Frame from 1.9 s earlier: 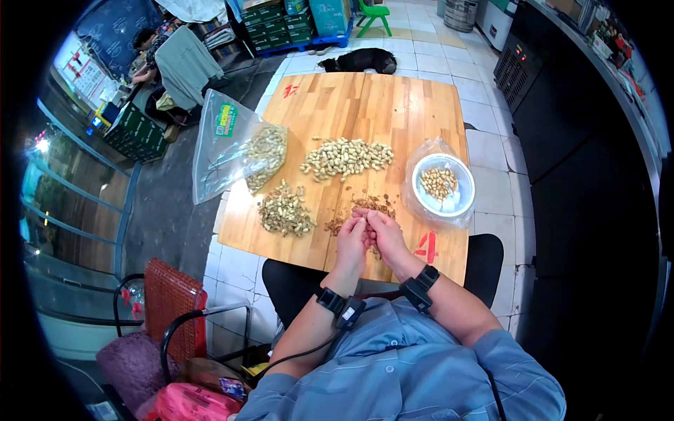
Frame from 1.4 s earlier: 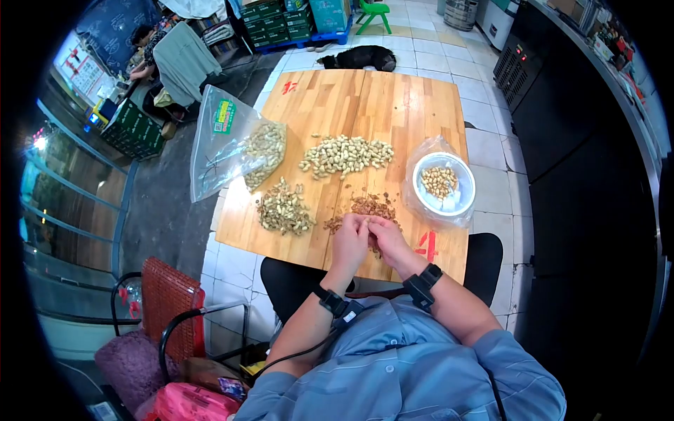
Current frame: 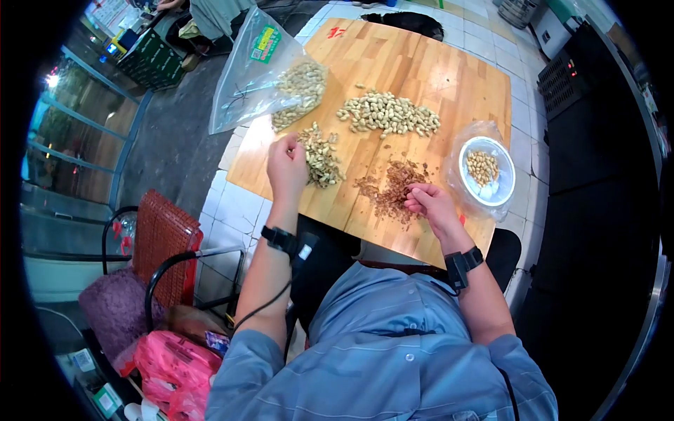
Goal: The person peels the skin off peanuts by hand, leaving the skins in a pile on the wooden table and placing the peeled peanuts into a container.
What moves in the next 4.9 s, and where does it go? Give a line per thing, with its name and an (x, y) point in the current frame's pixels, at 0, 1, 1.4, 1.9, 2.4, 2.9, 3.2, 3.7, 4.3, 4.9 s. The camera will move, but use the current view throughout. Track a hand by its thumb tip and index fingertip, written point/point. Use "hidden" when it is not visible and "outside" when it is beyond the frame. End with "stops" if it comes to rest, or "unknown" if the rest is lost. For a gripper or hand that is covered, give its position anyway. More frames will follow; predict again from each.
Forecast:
peanut: (411, 192) (394, 198) (381, 183) (421, 188) (466, 163) hidden hidden hidden hidden hidden
peanut kernel: hidden hidden (421, 194) (422, 203) (427, 206) (405, 202) (400, 199) (397, 191) (396, 186) (395, 193)
left hand: (299, 144)/(295, 137) (381, 182)/(400, 182) (382, 184)/(390, 168) (418, 185)/(422, 184) (465, 156)/(465, 157) (396, 187)/(414, 191) (389, 187)/(409, 189) (381, 183)/(403, 182) (359, 175)/(387, 171) (380, 177)/(405, 177)
right hand: (415, 188)/(410, 187) (407, 184)/(402, 189) (422, 193)/(414, 185) (423, 202)/(417, 209) (429, 208)/(422, 205) (409, 202)/(402, 200) (403, 198)/(398, 201) (401, 191)/(396, 194) (402, 187)/(406, 181) (397, 194)/(402, 193)

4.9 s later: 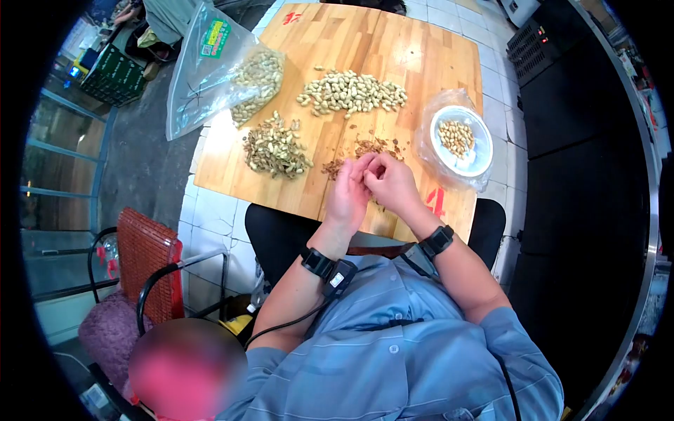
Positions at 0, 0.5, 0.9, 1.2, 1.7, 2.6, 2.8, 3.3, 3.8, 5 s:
peanut kernel: (365, 174) (388, 172) (391, 174) (440, 142) hidden hidden hidden hidden hidden hidden
peanut in shell: hidden hidden (348, 112) (360, 110) (382, 136) (385, 165) (385, 173) (374, 169) (393, 171) (382, 166)
left hand: (347, 159)/(374, 155) (344, 122)/(343, 119) (351, 117)/(345, 114) (357, 111)/(361, 111) (378, 139)/(382, 131) (382, 172)/(383, 160) (382, 178)/(383, 172) (391, 180)/(396, 175) (391, 176)/(397, 172) (381, 168)/(380, 170)
right hand: (367, 175)/(373, 173) (391, 173)/(384, 169) (396, 175)/(389, 172) (444, 143)/(438, 140) (411, 137)/(407, 135) (391, 164)/(388, 170) (390, 171)/(388, 177) (379, 165)/(364, 171) (400, 157)/(376, 159) (388, 169)/(377, 157)

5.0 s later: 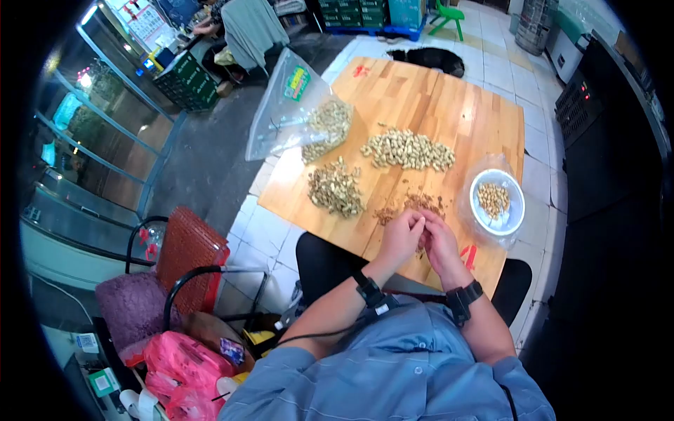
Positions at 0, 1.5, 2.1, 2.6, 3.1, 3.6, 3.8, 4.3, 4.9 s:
peanut in shell: (423, 218) (413, 221) (412, 215) (399, 220) (408, 228) (474, 199) (493, 193) hidden hidden
peanut in shell: hidden hidden hidden hidden hidden hidden hidden (430, 168) (407, 206)
left hand: (422, 219)/(422, 220) (410, 212)/(430, 217) (389, 205)/(411, 203) (385, 197)/(412, 195) (400, 205)/(424, 206) (409, 212)/(417, 203) (404, 217)/(413, 203) (394, 222)/(402, 214) (399, 215)/(401, 207)
right hand: (428, 221)/(420, 210) (416, 223)/(412, 227) (419, 214)/(420, 213) (402, 222)/(407, 220) (409, 231)/(411, 229) (474, 201)/(473, 201) (494, 195)/(500, 187) (431, 174)/(432, 169) (413, 204)/(413, 202)

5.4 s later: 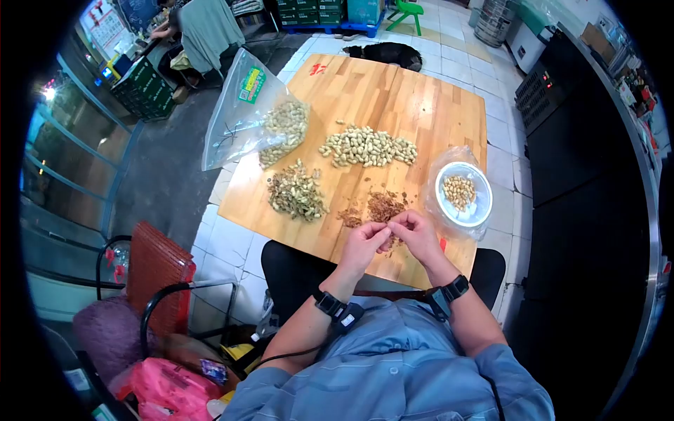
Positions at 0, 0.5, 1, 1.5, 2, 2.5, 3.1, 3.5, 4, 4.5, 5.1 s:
peanut in shell: (388, 225) (381, 226) (380, 224) (372, 226) (381, 230) (384, 230) (380, 226) (382, 226) (394, 226) (386, 224) (394, 222)
right hand: (392, 225)/(392, 226) (386, 224)/(377, 227) (387, 221)/(376, 220) (375, 227)/(367, 225) (387, 227)/(375, 227) (388, 227)/(373, 228) (388, 222)/(375, 221) (387, 224)/(374, 227) (401, 218)/(380, 225) (386, 223)/(375, 227) (401, 217)/(383, 220)

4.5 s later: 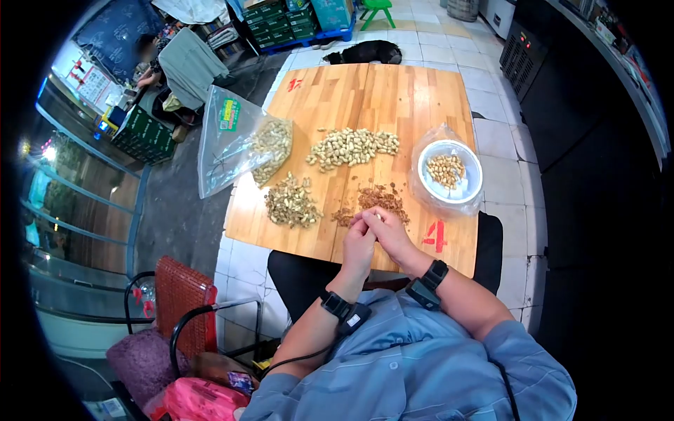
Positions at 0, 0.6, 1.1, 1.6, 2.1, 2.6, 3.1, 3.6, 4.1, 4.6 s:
peanut in shell: (370, 216) (376, 212) (380, 203) (376, 203) (373, 209) (372, 217) (349, 220) (343, 215) stops
left hand: (376, 221)/(380, 219) (377, 216)/(383, 217) (376, 207)/(382, 208) (372, 204)/(379, 204) (373, 210)/(376, 211) (371, 219)/(375, 219) (345, 221)/(348, 220) (337, 214)/(341, 214) stops
right hand: (366, 214)/(358, 221) (381, 206)/(365, 212) (386, 198)/(368, 199) (383, 205)/(371, 197) (378, 210)/(370, 204) (377, 213)/(372, 213) (380, 204)/(379, 207) (385, 201)/(379, 202) (390, 194)/(379, 197) (387, 200)/(380, 198)

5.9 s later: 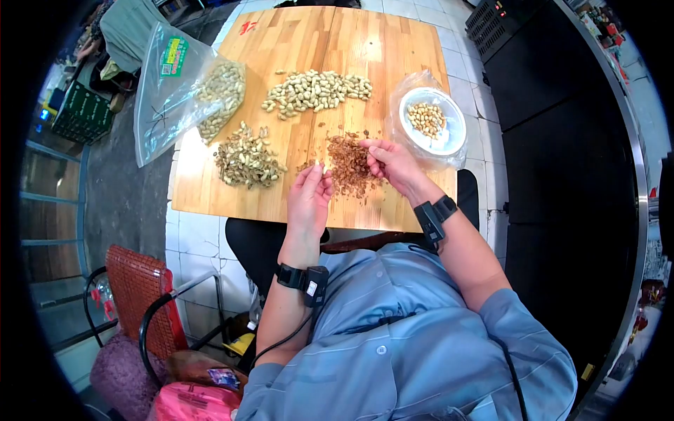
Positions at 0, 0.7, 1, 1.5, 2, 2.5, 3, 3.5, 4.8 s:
peanut in shell: (322, 168) (323, 167) (323, 167) (323, 168) (330, 169) (320, 171) (302, 171) (304, 172) (261, 162)
peanut kernel: (368, 147) (369, 153) (368, 155) (405, 119) hidden hidden hidden hidden hidden
right hand: (372, 149)/(361, 147) (375, 144)/(360, 141) (368, 156)/(359, 140) (407, 123)/(400, 105) (346, 146)/(336, 158) (322, 152)/(308, 168) (306, 167)/(301, 168) (307, 168)/(308, 169) (259, 154)/(259, 168)

